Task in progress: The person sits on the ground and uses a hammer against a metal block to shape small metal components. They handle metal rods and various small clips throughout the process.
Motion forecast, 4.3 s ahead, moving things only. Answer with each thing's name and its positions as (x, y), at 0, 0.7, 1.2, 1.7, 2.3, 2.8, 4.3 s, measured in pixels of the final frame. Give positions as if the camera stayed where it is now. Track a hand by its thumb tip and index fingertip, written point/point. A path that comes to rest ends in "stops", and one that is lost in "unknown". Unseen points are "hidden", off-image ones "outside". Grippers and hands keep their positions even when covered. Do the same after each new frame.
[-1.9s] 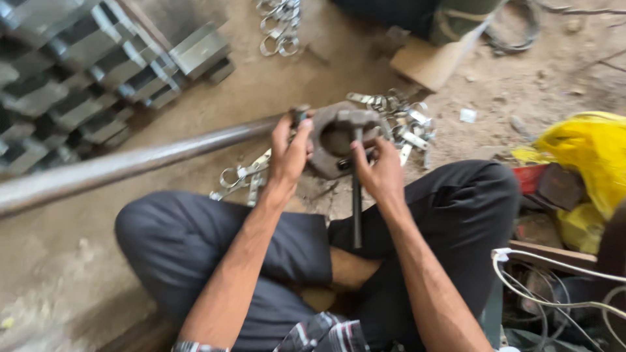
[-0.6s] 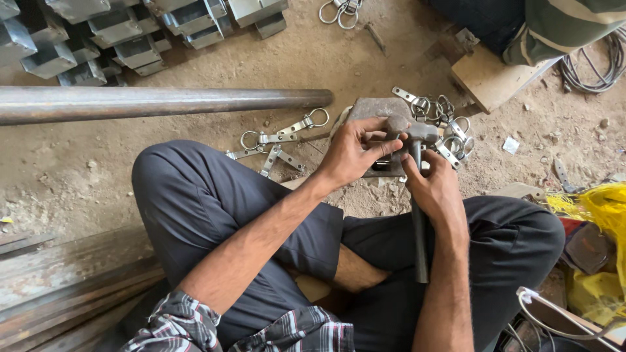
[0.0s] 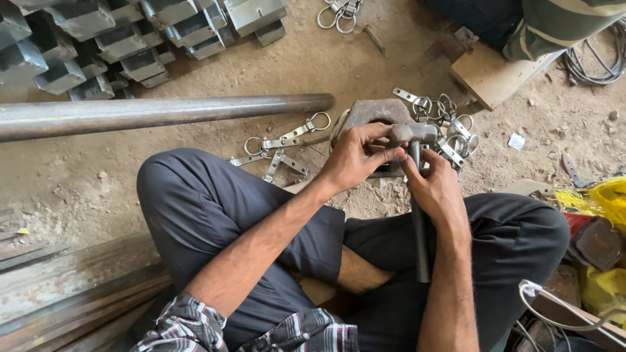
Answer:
steel hammer with dark handle: (416, 174) (445, 196) (455, 200) (427, 190) (422, 200) (422, 202) (422, 206)
round-headed steel punch: (392, 141) (399, 152) (402, 152) (390, 149) (386, 154) (387, 156) (390, 158)
left hand: (402, 155)/(402, 138) (408, 166)/(410, 140) (410, 165)/(413, 141) (398, 161)/(397, 143) (399, 165)/(403, 144) (399, 165)/(402, 141) (403, 168)/(410, 146)
right hand: (405, 156)/(413, 163) (431, 198)/(440, 183) (433, 197)/(436, 199) (414, 186)/(416, 186) (410, 191)/(413, 194) (410, 194)/(414, 196) (408, 199)/(415, 200)

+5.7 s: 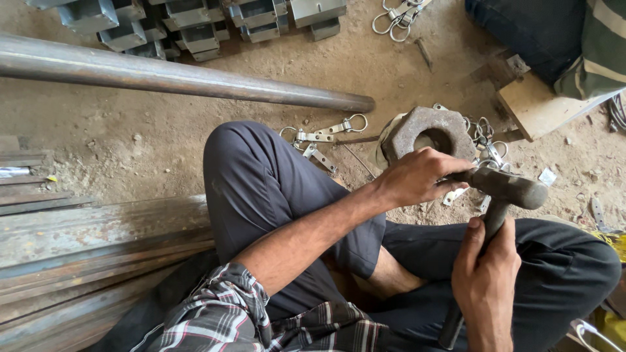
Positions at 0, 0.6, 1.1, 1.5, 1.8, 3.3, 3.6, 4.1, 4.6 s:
steel hammer with dark handle: (489, 227) (494, 223) (524, 224) (485, 222) (619, 262) (542, 283) (537, 278) (515, 258) (595, 253)
round-headed steel punch: (458, 175) (455, 171) (448, 169) (440, 170) (442, 163) (454, 145) (452, 170) (463, 178) (454, 175)
left hand: (466, 190)/(473, 169) (460, 185)/(469, 166) (455, 183)/(458, 160) (451, 183)/(448, 165) (451, 176)/(447, 164) (468, 161)/(465, 145) (457, 188)/(467, 159) (465, 195)/(471, 171) (458, 192)/(460, 169)
right hand: (478, 218)/(482, 220) (489, 210)/(485, 223) (516, 215)/(512, 224) (473, 211)/(472, 216) (583, 240)/(560, 242) (537, 274)/(520, 275) (532, 267)/(517, 271) (516, 244)/(500, 254) (581, 249)/(554, 251)

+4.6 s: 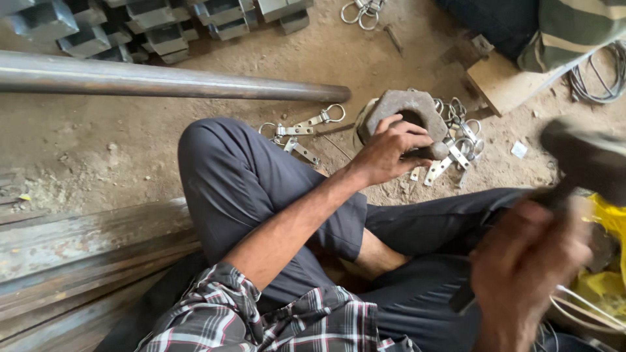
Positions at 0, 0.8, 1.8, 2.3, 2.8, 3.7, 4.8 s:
steel hammer with dark handle: (548, 203) (449, 201) (624, 194) (530, 228) (531, 224) (533, 227) (534, 228)
round-headed steel punch: (425, 153) (409, 152) (413, 151) (412, 150) (419, 146) stops
left hand: (431, 168)/(431, 146) (417, 164)/(421, 144) (418, 161)/(420, 141) (422, 161)/(426, 143) (444, 165)/(448, 102) (439, 164)/(443, 141) (418, 140)/(439, 151)
right hand: (534, 200)/(514, 207) (432, 191)/(432, 195) outside/(611, 180) (538, 203)/(517, 214) (539, 200)/(516, 209) (542, 205)/(518, 214) (543, 209)/(521, 212)

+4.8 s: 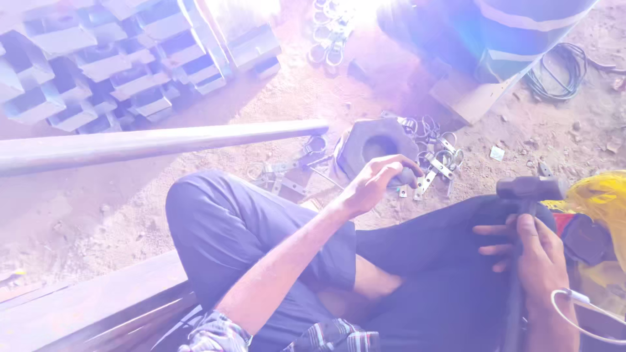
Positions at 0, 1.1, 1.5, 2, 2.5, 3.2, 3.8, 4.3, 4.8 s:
steel hammer with dark handle: (522, 238) (523, 238) (523, 238) (520, 240) (525, 243) (520, 240) (519, 242) (519, 214) (481, 187)
round-headed steel punch: (401, 176) (396, 179) (397, 177) (399, 177) (393, 165) (389, 158) (374, 148) stops
left hand: (398, 166)/(420, 174) (405, 175)/(418, 181) (411, 174)/(415, 183) (415, 186)/(416, 175) (405, 176)/(400, 160) (406, 169)/(400, 155) (387, 155)/(375, 133) (383, 162)/(381, 147) (384, 161)/(380, 144)
right hand: (527, 218)/(508, 223) (524, 215)/(505, 224) (526, 217)/(505, 225) (522, 215)/(503, 226) (527, 222)/(507, 230) (524, 220)/(503, 226) (523, 218)/(504, 228) (503, 227)/(491, 225) (460, 192)/(455, 199)

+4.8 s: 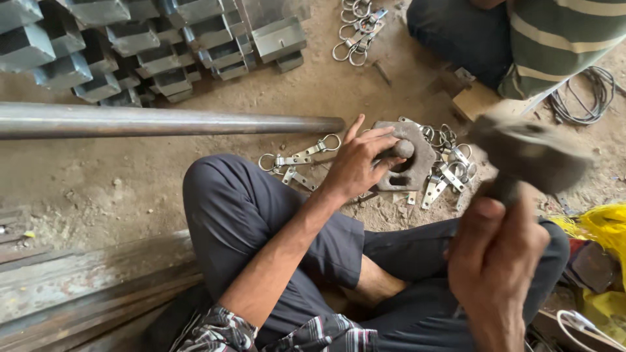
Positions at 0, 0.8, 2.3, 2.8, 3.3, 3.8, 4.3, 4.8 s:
steel hammer with dark handle: (502, 196) (438, 186) (540, 204) (458, 219) (451, 245) (447, 244) stops
round-headed steel punch: (393, 152) (390, 148) (391, 148) (381, 141) (376, 134) (404, 163) (404, 175) (406, 174)
left hand: (400, 162)/(397, 144) (398, 159)/(395, 140) (400, 158)/(394, 138) (394, 147)/(390, 133) (387, 140)/(386, 130) (416, 174)/(410, 154) (413, 186)/(405, 161) (402, 197)/(405, 159)
right hand: (480, 197)/(473, 205) (427, 179)/(432, 192) (513, 215)/(494, 214) (457, 202)/(445, 222) (455, 226)/(439, 244) (450, 225)/(435, 242) (448, 222)/(432, 242) (450, 220)/(434, 242)

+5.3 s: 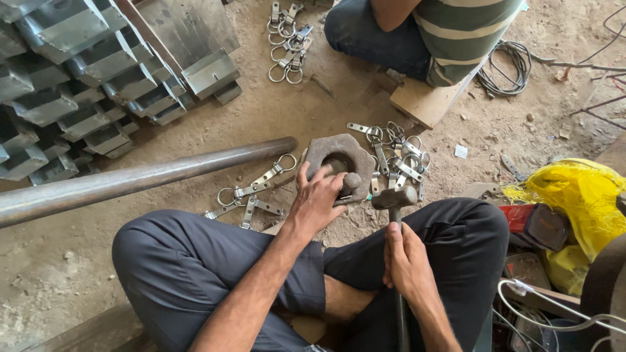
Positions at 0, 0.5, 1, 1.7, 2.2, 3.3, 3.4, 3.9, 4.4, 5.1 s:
round-headed steel punch: (348, 186) (348, 186) (348, 186) (348, 186) (353, 185) (320, 183) (329, 183) (314, 182) (339, 178) (344, 182)
left hand: (347, 212)/(343, 173) (336, 212)/(302, 140) (333, 213)/(301, 141) (354, 212)/(342, 154) (365, 192)/(356, 170) (313, 158)/(321, 189) (325, 161)/(331, 194) (301, 159)/(309, 186) (340, 165)/(341, 195) (347, 169)/(350, 196)

